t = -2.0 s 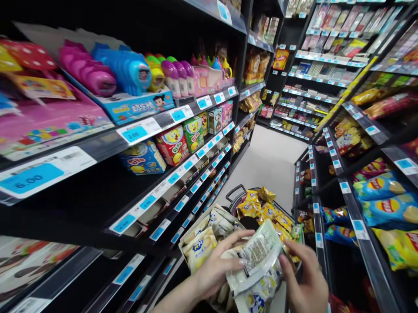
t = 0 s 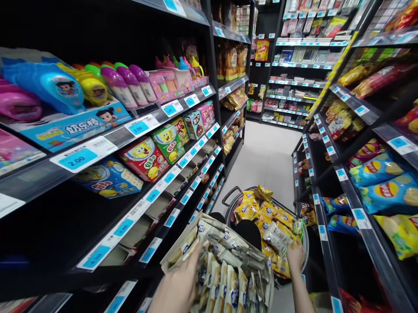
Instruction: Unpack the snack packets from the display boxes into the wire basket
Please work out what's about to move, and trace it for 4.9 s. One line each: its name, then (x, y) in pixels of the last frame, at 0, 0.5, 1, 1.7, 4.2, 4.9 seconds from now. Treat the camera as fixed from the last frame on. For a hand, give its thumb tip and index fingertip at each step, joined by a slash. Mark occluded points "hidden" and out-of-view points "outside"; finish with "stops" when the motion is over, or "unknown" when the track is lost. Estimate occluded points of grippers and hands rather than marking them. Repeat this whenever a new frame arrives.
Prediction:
pale yellow snack packet: (187, 255) (250, 274) (255, 293) (251, 262) (281, 224) (281, 224)
pale yellow snack packet: hidden hidden hidden hidden (194, 271) (233, 285)
left hand: (186, 274)/(202, 241) (233, 259)/(233, 236) (236, 285)/(245, 260) (250, 277)/(236, 233) (190, 265)/(184, 281) (203, 285)/(219, 271)
right hand: (290, 236)/(292, 237) (276, 282)/(283, 257) (275, 297)/(275, 300) (268, 286)/(271, 263) (281, 246)/(281, 246) (269, 305)/(262, 278)

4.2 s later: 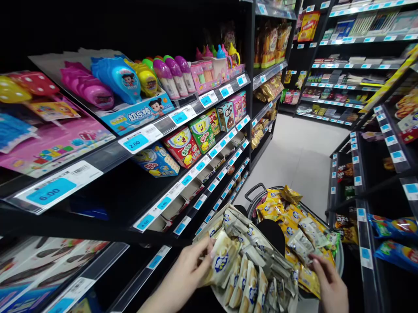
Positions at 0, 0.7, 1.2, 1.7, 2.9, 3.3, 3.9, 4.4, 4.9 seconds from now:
pale yellow snack packet: (220, 258) (261, 290) (260, 286) (265, 288) (290, 221) stops
pale yellow snack packet: hidden hidden hidden hidden (221, 244) (251, 268) (263, 298) (267, 295) (324, 262)
left hand: (216, 250)/(210, 262) (229, 278)/(244, 267) (250, 282)/(248, 283) (253, 264)/(243, 243) (224, 267)/(234, 244) (221, 265)/(228, 280) outside/(249, 276) (251, 282)/(246, 292) (224, 246)/(227, 231)
right hand: (310, 257)/(308, 255) outside/(290, 288) (282, 309)/outside (290, 298)/(287, 268) (312, 246)/(309, 244) (304, 283)/(283, 261) unknown

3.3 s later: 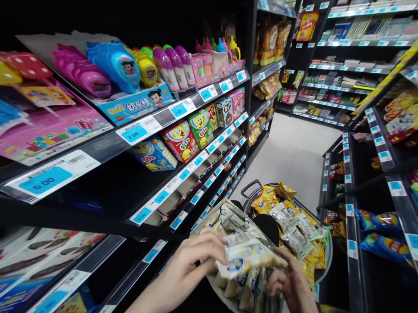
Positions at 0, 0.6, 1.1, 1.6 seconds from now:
pale yellow snack packet: (248, 257) (261, 283) (264, 280) (315, 253)
left hand: (220, 253)/(227, 268) (241, 308)/(247, 263) (249, 269)/(244, 278) (221, 238)/(224, 224)

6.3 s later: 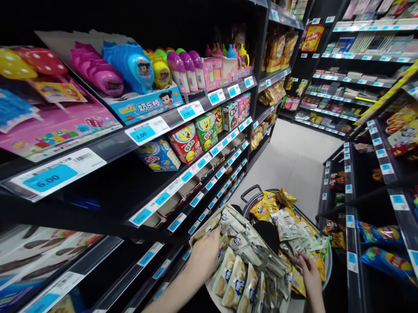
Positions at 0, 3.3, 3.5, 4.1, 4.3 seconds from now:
left hand: (212, 245)/(221, 234) (210, 235)/(219, 220) (211, 237)/(220, 222) (216, 237)/(221, 229) (211, 238)/(214, 235)
right hand: (300, 251)/(299, 255) (305, 228)/(304, 233) (299, 226)/(299, 230) (295, 271)/(292, 267) (299, 273)/(295, 269)

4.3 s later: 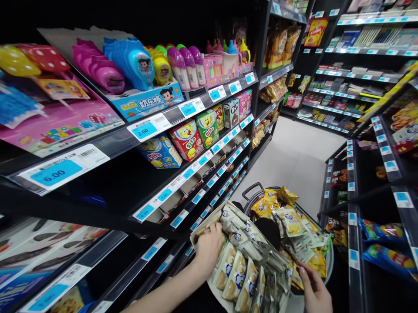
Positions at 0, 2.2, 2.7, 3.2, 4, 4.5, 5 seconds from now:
pale yellow snack packet: hidden (265, 281) (266, 298) (281, 274) (269, 199) (269, 199) hidden
pale yellow snack packet: hidden hidden hidden hidden hidden (235, 268) (257, 300)
cardboard snack display box: (243, 263) (243, 263) (243, 263) (243, 263) (232, 234) outside outside
left hand: (213, 234)/(216, 231) (257, 265)/(244, 266) (251, 286)/(255, 277) (246, 260)/(243, 264) (213, 233)/(221, 226) (216, 267)/(215, 271) outside

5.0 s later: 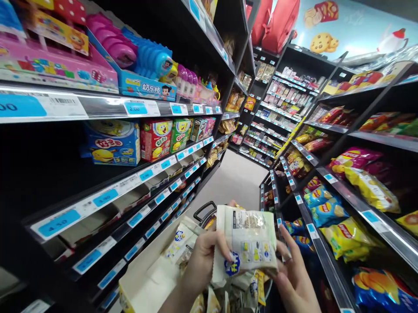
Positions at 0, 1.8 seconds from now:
left hand: (242, 254)/(225, 265) (194, 242)/(201, 239)
right hand: (288, 264)/(286, 227) (196, 240)/(197, 245)

